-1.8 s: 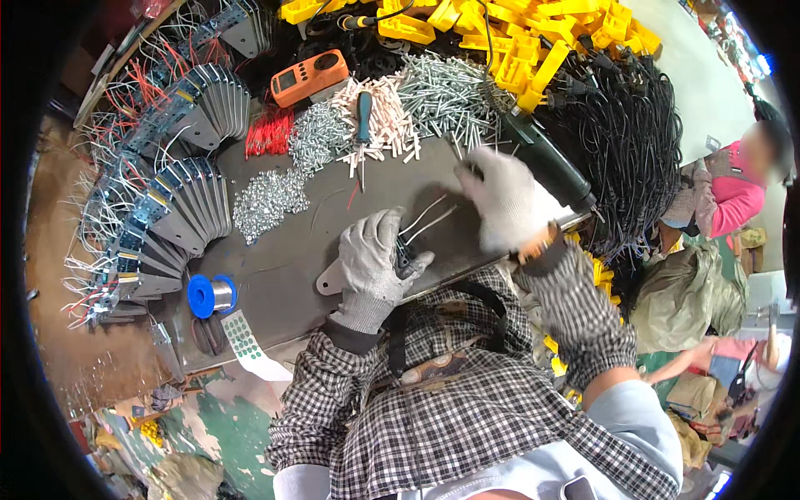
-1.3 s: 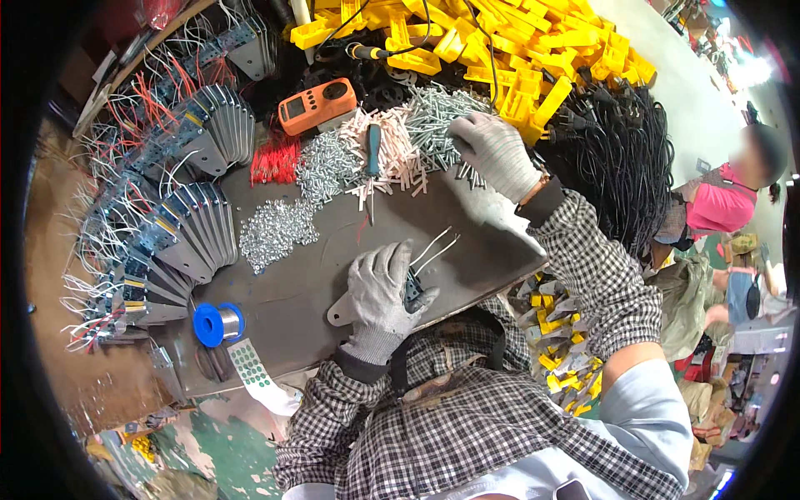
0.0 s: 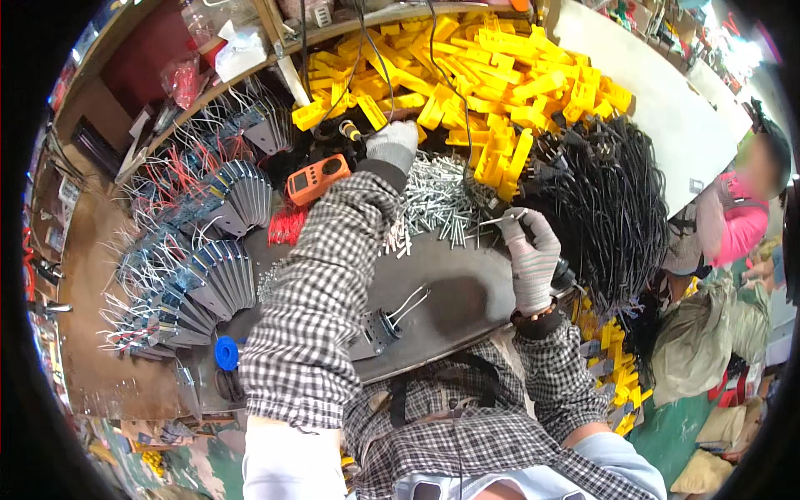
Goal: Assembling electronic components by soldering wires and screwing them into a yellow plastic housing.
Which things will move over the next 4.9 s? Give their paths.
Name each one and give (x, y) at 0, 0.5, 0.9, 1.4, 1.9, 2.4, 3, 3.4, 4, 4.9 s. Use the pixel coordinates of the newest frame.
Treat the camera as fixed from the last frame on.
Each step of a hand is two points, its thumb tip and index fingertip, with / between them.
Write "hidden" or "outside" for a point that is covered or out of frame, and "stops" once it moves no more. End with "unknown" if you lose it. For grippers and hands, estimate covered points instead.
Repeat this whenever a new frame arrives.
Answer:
grey metal heating plate with white wires: (372, 335) (372, 335) (372, 335) (372, 335) (372, 335) (372, 335) (368, 348) (367, 349) (348, 350) (334, 355)
yellow T-shaped plastic housing: (410, 125) (411, 180) (389, 274) (376, 280) (367, 274) (355, 293) (407, 308) (404, 309) (402, 314) (391, 320)
long silver screw: (495, 220) (496, 224) (415, 271) (391, 275) hidden hidden hidden hidden hidden hidden
long silver screw: hidden hidden (436, 237) (393, 248) (377, 269) hidden hidden hidden hidden hidden
left hand: (409, 132)/(405, 135) (409, 187)/(413, 183) (391, 304)/(386, 279) (376, 307)/(376, 282) (388, 287)/(358, 266) (353, 308)/(373, 274) (410, 348)/(376, 308) (409, 352)/(378, 309) (414, 342)/(385, 283) (383, 341)/(382, 298)
right hand: (504, 223)/(505, 221) (519, 216)/(514, 217) (426, 255)/(425, 249) (394, 270)/(387, 248) (370, 278)/(370, 271) (405, 278)/(372, 265) (439, 321)/(418, 295) (436, 322)/(418, 300) (434, 319)/(430, 304) (548, 198)/(530, 184)

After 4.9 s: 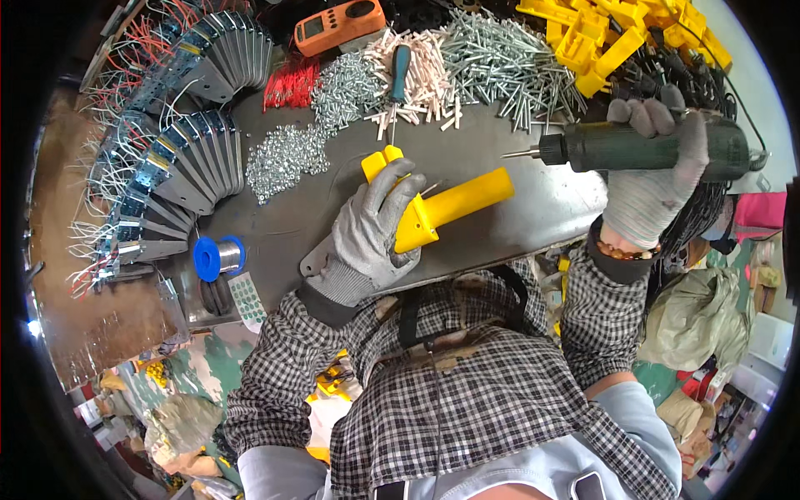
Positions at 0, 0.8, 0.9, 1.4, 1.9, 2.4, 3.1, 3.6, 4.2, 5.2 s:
dark green electric screwdriver: (638, 147) (544, 144) (541, 143) (542, 137) (539, 138) (541, 142) (541, 139) (538, 137) (570, 144) (572, 181)
left hand: (411, 235)/(420, 178) (310, 189)/(309, 176) (307, 187)/(307, 175) (340, 196)/(340, 188) (365, 227)/(362, 215) (369, 224)/(365, 213) (405, 246)/(374, 209) (408, 249)/(375, 215) (313, 183)/(312, 175) (379, 249)/(369, 246)
right hand: (685, 116)/(655, 87) (578, 99)/(554, 100) (578, 97)/(553, 99) (576, 94)/(551, 96) (571, 91)/(549, 96) (574, 98)/(556, 107) (578, 95)/(557, 101) (566, 95)/(552, 99) (604, 104)/(580, 95) (610, 143)/(588, 139)

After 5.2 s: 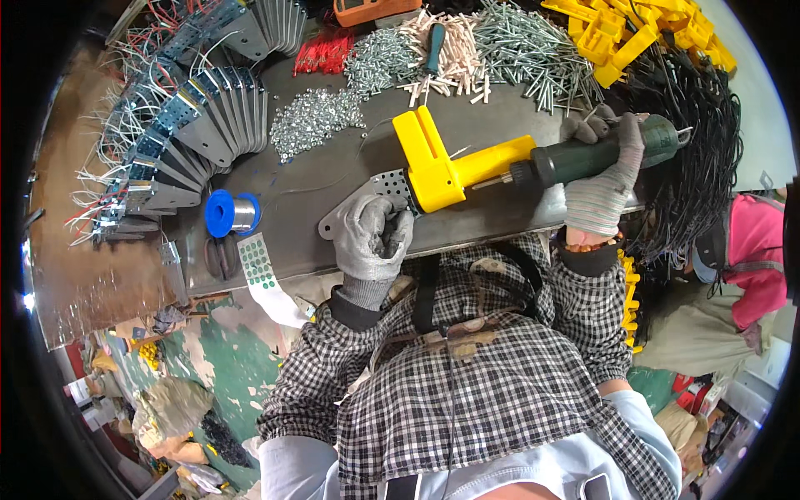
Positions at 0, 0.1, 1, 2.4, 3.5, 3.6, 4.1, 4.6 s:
grey metal heating plate with white wires: (372, 200) (372, 200) (372, 200) (372, 200) (383, 201) (380, 216) (411, 170) (362, 199)
yellow T-shaped plastic housing: (445, 167) (445, 167) (445, 167) (445, 167) (446, 169) (444, 180) (454, 182) (433, 191)
dark green electric screwdriver: (595, 154) (587, 153) (586, 151) (583, 153) (650, 117) (626, 95) (605, 92) (586, 90)
left hand: (401, 216)/(392, 211) (402, 216)/(392, 210) (409, 213)/(398, 211) (417, 216)/(404, 210) (380, 212)/(368, 172) (381, 224)/(363, 181) (411, 181)/(427, 160) (332, 157)/(331, 143)
right hand: (629, 119)/(609, 117) (622, 120)/(602, 119) (619, 117)/(601, 121) (614, 119)/(597, 122) (661, 100)/(616, 75) (618, 72)/(605, 72) (530, 93)/(529, 59) (598, 161)/(596, 154)

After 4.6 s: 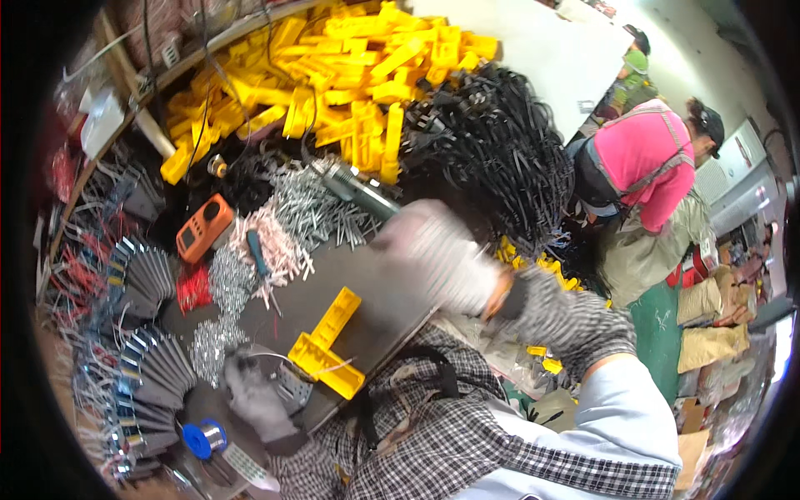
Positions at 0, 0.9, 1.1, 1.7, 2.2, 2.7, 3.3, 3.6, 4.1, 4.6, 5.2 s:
black power cord with blue and brown leads: hidden (551, 79) (542, 60) (373, 290) (367, 297) (358, 297) (360, 317) (360, 319) (361, 316) (365, 328) (364, 335)
white insulating sleeve: hidden hidden hidden hidden hidden (277, 328) (288, 343) (291, 345) (294, 347) (303, 345) (315, 354)
left hand: (244, 365)/(238, 354) (311, 383)/(262, 347) (322, 368)/(296, 325) (353, 380)/(365, 383) (254, 290)/(253, 284) (269, 337)/(263, 319) (282, 350)/(278, 336) (292, 349)/(282, 334) (291, 354)/(287, 341) (308, 348)/(304, 337) (322, 358)/(317, 344)
right hand: (411, 261)/(408, 256) (539, 25)/(542, 35) (522, 36)/(514, 41) (364, 351)/(331, 323) (355, 321)/(345, 313) (347, 326)/(346, 322) (351, 328)/(351, 325) (352, 332)/(352, 326) (353, 329)/(353, 319) (355, 342)/(352, 337) (352, 351)/(348, 347)

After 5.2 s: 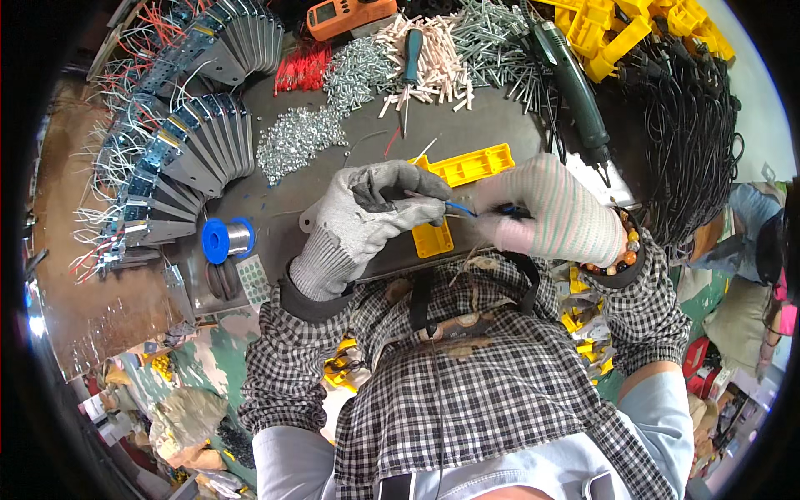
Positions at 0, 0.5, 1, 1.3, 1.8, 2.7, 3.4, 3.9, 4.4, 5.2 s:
black power cord with blue and brown leads: (510, 210) (518, 181) (528, 138) (531, 150) (531, 163) (482, 175) (545, 189) (517, 176) (503, 120) (539, 144)
white insulating sleeve: (431, 200) (460, 164) (474, 97) (473, 110) (469, 125) hidden hidden hidden hidden hidden
white insulating sleeve: hidden hidden (379, 122) (392, 142) (406, 157) (435, 160) hidden hidden hidden hidden
short red lead wire: hidden hidden hidden hidden hidden hidden hidden (293, 78) (390, 88) (453, 135)
left hand: (440, 209)/(440, 189) (396, 114)/(389, 107) (367, 129)/(369, 109) (376, 150)/(382, 133) (396, 165)/(397, 145) (453, 181)/(456, 172) (304, 156)/(297, 140) (296, 89)/(284, 88) (382, 125)/(389, 130) (447, 166)/(469, 163)
right hand: (488, 220)/(480, 213) (488, 190)/(490, 183) (500, 132)/(501, 124) (501, 147)/(503, 136) (504, 159)/(504, 144) (475, 184)/(469, 164) (529, 204)/(531, 201) (491, 183)/(492, 181) (450, 129)/(435, 108) (497, 119)/(496, 116)

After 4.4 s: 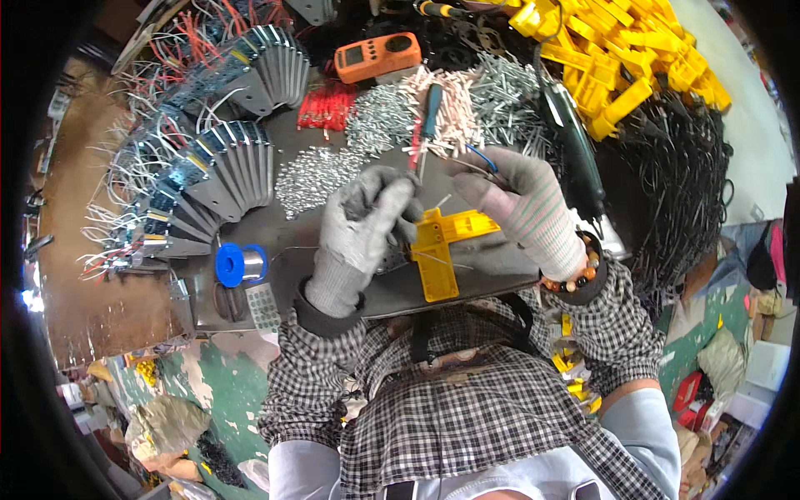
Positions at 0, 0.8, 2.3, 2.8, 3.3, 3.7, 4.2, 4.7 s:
black power cord with blue and brown leads: (512, 185) (543, 210) (488, 219) (478, 227) (465, 232) (477, 235) (485, 233) (484, 230)
short red lead wire: (415, 147) (468, 197) (390, 228) (393, 223) (386, 222) (399, 260) (398, 239) (396, 214)
left hand: (406, 182)/(410, 186) (461, 225)/(480, 222) (415, 219)/(413, 207) (406, 226)/(405, 215) (409, 233)/(409, 220) (405, 226)/(405, 229) (410, 221)/(412, 215) (420, 215)/(422, 216)
right hand: (466, 192)/(453, 169) (509, 187)/(507, 184) (474, 214)/(469, 200) (427, 228)/(423, 210) (421, 232)/(417, 218) (428, 235)/(422, 231) (431, 236)/(429, 222) (438, 216)/(436, 207)

